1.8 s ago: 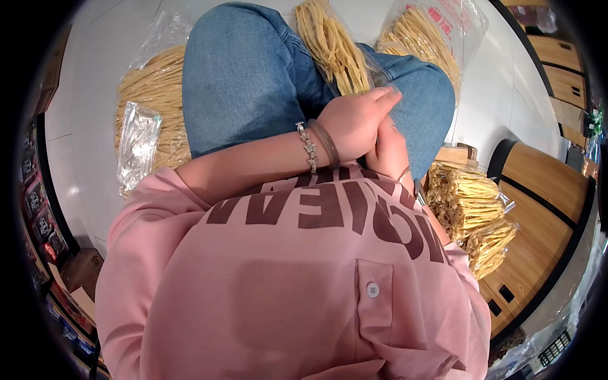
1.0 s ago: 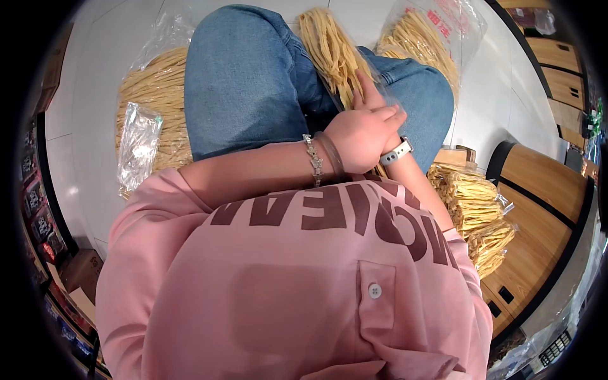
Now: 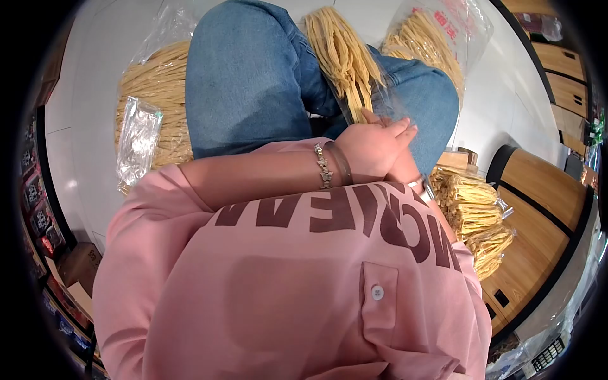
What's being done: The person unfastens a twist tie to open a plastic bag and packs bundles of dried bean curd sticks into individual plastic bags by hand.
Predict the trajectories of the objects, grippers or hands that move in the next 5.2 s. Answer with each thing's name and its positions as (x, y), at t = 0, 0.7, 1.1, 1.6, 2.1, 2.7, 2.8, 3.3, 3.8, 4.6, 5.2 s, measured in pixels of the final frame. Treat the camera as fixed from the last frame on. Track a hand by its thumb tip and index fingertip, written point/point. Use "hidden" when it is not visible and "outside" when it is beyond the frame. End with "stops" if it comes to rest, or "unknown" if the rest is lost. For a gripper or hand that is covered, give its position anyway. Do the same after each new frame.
bundle of dried bean curd sticks: (342, 57) (347, 63) (350, 61) (343, 37) (341, 40) (341, 50) (342, 50) (343, 52) (346, 53) (347, 59) (347, 58)
narrow clear plastic bag: (381, 95) (386, 100) (387, 93) (362, 51) (374, 68) (379, 83) (380, 83) (382, 78) (385, 80) (389, 96) (385, 92)
left hand: (388, 159)/(415, 126) (383, 164)/(413, 126) (388, 136)/(420, 114) (377, 90)/(403, 65) (378, 110)/(405, 83) (389, 127)/(413, 103) (389, 130)/(414, 104) (384, 131)/(417, 103) (385, 129)/(419, 105) (393, 146)/(421, 119) (387, 142)/(420, 112)
right hand: (365, 138)/(371, 109) (381, 185)/(383, 147) (399, 188)/(405, 151) (403, 159)/(403, 134) (389, 140)/(391, 116) (381, 132)/(383, 129) (379, 127)/(379, 122) (411, 152)/(410, 128) (428, 197)/(429, 172) (381, 140)/(383, 134) (420, 162)/(417, 140)

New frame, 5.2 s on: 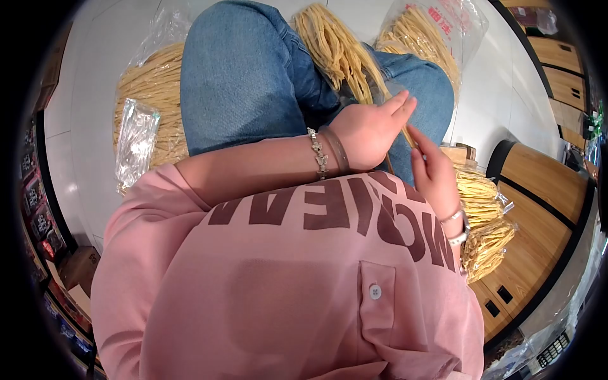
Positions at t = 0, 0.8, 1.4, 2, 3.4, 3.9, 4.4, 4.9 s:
left hand: (380, 133)/(412, 102) (382, 132)/(412, 100) (384, 135)/(415, 103) (384, 137)/(415, 108) (382, 137)/(415, 105) (386, 129)/(418, 99) (389, 150)/(419, 112) (386, 151)/(417, 119)
right hand: (415, 153)/(411, 131) (409, 160)/(401, 136) (401, 158)/(396, 137) (380, 144)/(383, 142) (377, 127)/(384, 93) (393, 130)/(388, 109) (369, 112)/(370, 90) (349, 85)/(360, 85)

